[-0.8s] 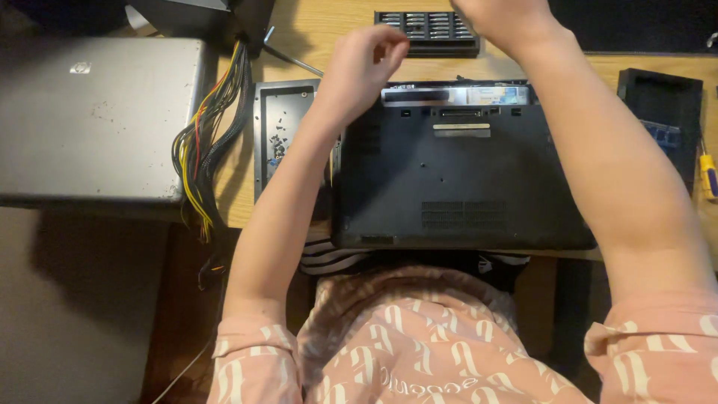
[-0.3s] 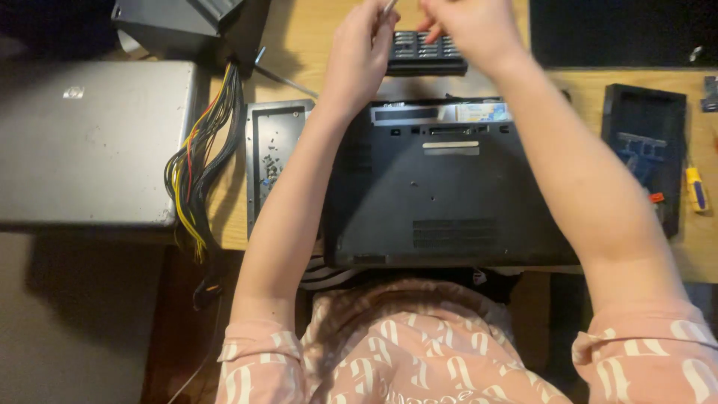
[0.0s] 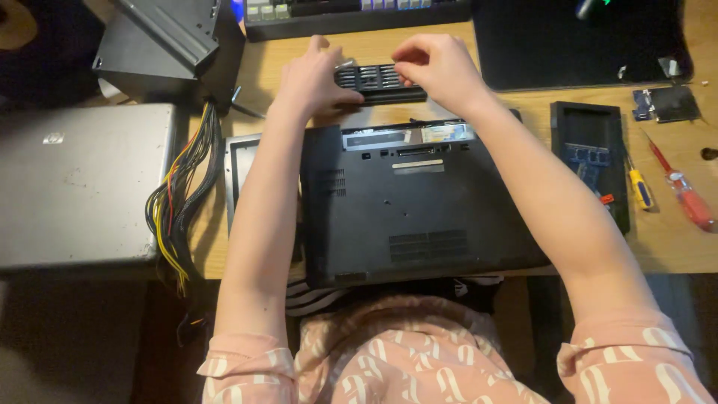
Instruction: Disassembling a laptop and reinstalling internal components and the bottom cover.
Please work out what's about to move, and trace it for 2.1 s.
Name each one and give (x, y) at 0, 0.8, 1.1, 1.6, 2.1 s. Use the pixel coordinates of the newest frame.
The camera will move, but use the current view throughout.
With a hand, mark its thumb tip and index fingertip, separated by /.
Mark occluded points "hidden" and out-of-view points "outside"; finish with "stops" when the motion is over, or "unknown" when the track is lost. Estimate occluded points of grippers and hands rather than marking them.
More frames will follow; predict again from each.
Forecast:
black screwdriver bit holder: (378, 82) (475, 191) (483, 213) (470, 215) (468, 212)
silver precision screwdriver: (343, 65) hidden hidden (468, 284) (469, 287)
left hand: (358, 99)/(339, 55) (435, 206)/(438, 147) (440, 221)/(463, 165) (463, 268)/(468, 236) (474, 277)/(470, 249)
right hand: (399, 66)/(396, 52) (551, 153)/(549, 143) (540, 220)/(543, 210) (518, 248)/(522, 240) (510, 203)/(505, 196)

